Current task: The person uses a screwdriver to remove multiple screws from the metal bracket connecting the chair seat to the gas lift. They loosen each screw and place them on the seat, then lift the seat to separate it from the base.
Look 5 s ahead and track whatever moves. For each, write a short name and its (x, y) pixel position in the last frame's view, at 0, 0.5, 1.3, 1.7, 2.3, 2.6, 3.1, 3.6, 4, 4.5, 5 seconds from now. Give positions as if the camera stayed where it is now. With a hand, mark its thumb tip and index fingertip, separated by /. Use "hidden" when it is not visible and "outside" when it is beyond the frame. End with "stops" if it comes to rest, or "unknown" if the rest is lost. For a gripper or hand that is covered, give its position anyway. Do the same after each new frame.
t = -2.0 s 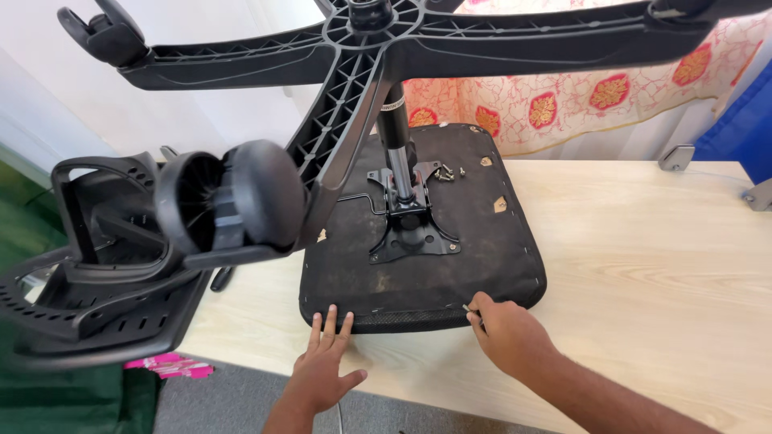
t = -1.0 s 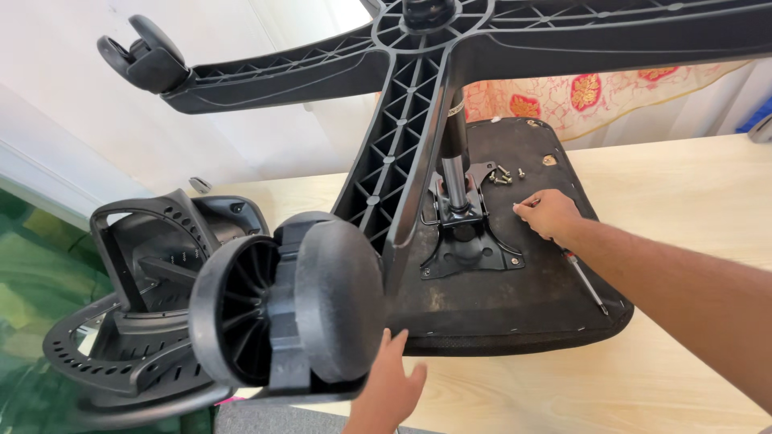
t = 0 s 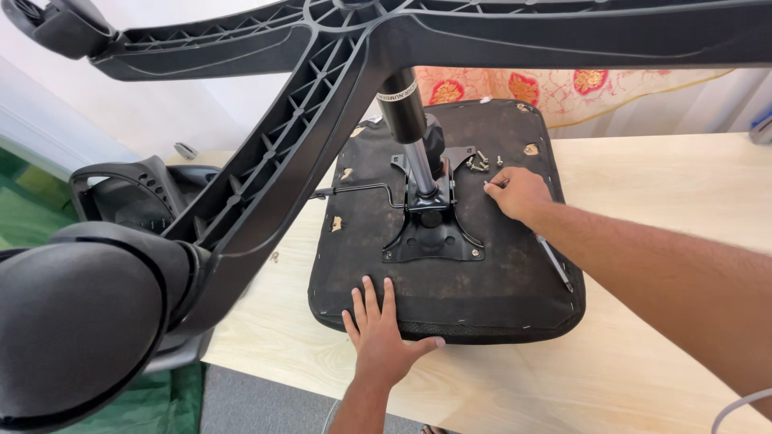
red and black screwdriver: (542, 240) (545, 230) (549, 301) (487, 265) (482, 266) (484, 267) (481, 271) (481, 277) (528, 340) (531, 334) (486, 284)
left hand: (448, 346)/(383, 281) (442, 344)/(381, 276) (424, 343)/(375, 273) (424, 327)/(374, 274) (409, 260)/(376, 235) (411, 257)/(381, 231) (408, 275)/(380, 234) (405, 281)/(376, 242) (420, 303)/(387, 266) (425, 307)/(399, 276) (443, 299)/(435, 271)
right hand: (486, 189)/(494, 186) (490, 181)/(495, 185) (498, 251)/(506, 231) (467, 268)/(479, 253) (464, 265)/(471, 250) (466, 267)/(474, 251) (465, 271)/(470, 256) (465, 275)/(470, 261) (471, 265)/(477, 259) (490, 272)/(491, 270) (491, 218)/(489, 227)

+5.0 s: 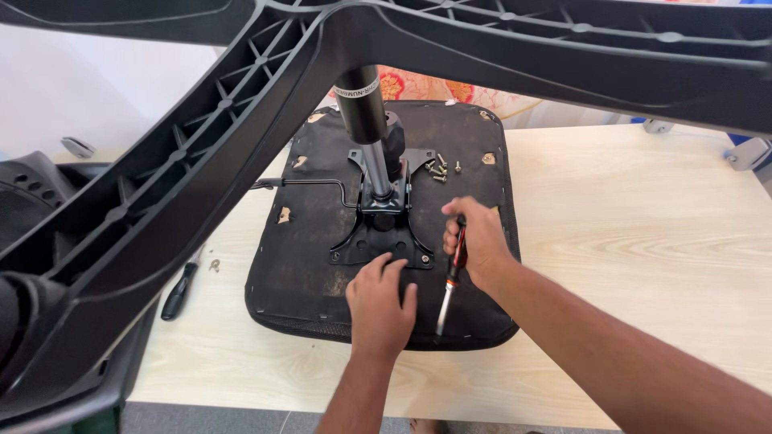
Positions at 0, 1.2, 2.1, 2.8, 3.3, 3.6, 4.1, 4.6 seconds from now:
red and black screwdriver: (454, 270) (434, 221) (434, 224) (423, 210) (424, 221) (424, 206) (422, 214) (421, 216)
left hand: (411, 290)/(400, 262) (441, 291)/(426, 248) stops
right hand: (454, 205)/(452, 214) (460, 181)/(442, 196) (459, 181)/(439, 197) (428, 194)/(429, 170) (419, 193)/(434, 187) (414, 207)/(423, 197) (426, 212)/(425, 200) (417, 216)/(398, 184)

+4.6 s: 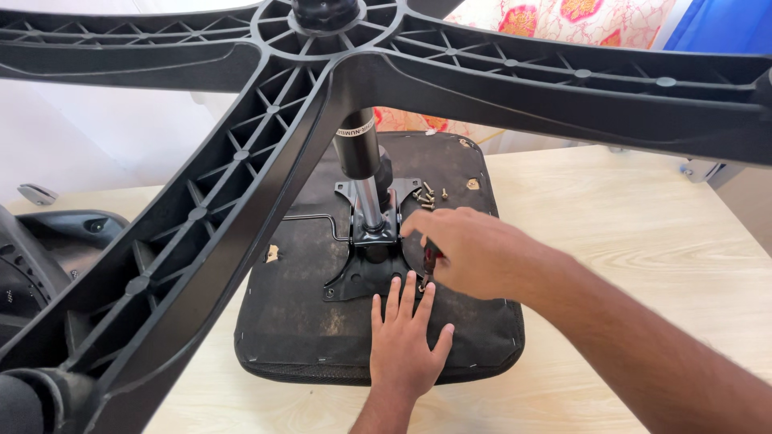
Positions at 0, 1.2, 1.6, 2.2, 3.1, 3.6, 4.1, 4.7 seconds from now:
right hand: (426, 258)/(402, 226) (418, 245)/(435, 235) (423, 248)/(415, 222) (408, 247)/(436, 238) (420, 248)/(425, 227) (418, 248)/(422, 231) (420, 248)/(421, 218) (415, 232)/(433, 229)

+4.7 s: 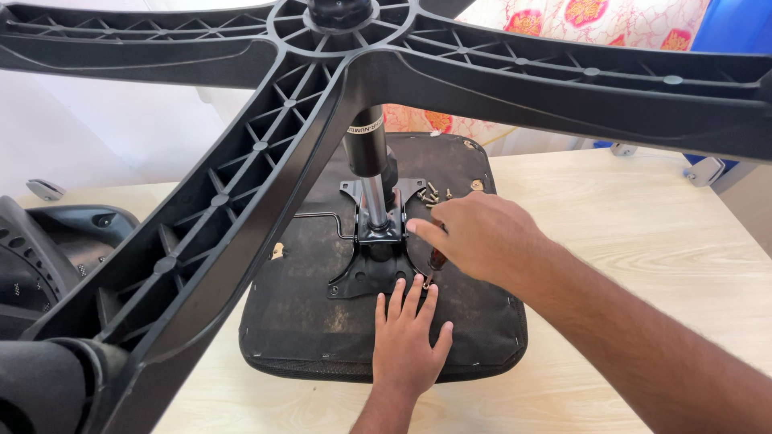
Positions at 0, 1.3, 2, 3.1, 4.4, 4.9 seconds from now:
right hand: (423, 232)/(441, 230) (429, 250)/(420, 222) (418, 235)/(438, 232) (430, 242)/(415, 212) (425, 247)/(429, 229) (425, 236)/(420, 228)

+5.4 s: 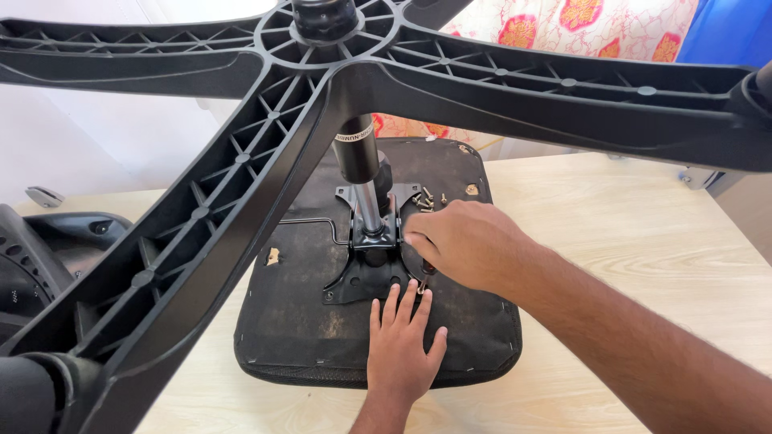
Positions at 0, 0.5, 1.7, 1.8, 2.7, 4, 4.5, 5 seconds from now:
red and black screwdriver: (428, 265) (428, 252) (432, 253) (431, 253) (431, 257) (433, 253) (432, 254) (432, 241)
right hand: (418, 245)/(423, 242) (418, 244)/(398, 225) (435, 248)/(416, 210) (438, 257)/(407, 219) (428, 238)/(423, 214) (421, 252)/(417, 214) (417, 245)/(430, 228) (417, 248)/(434, 230)

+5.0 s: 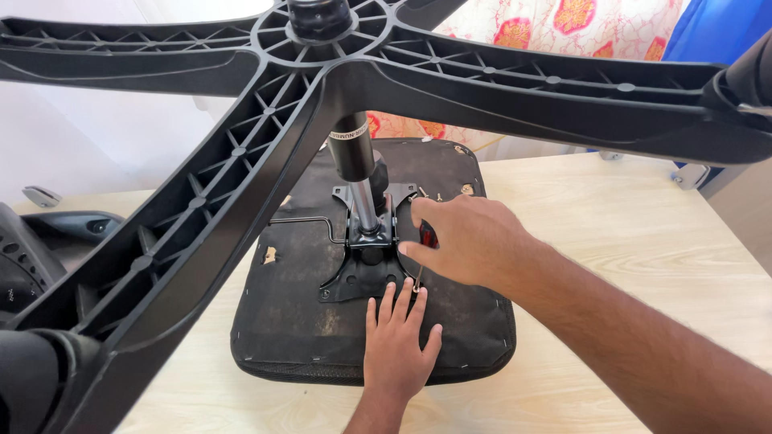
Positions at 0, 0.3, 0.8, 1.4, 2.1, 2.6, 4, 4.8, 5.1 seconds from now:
red and black screwdriver: (427, 242) (425, 257) (427, 250) (429, 250) (430, 247) (430, 247) (429, 249) (425, 259) (424, 257)
right hand: (413, 248)/(429, 231) (417, 238)/(424, 221) (422, 246)/(398, 208) (422, 254)/(413, 222) (420, 241)/(406, 210) (421, 250)/(408, 218) (419, 247)/(399, 211) (421, 239)/(404, 220) (417, 247)/(425, 232)

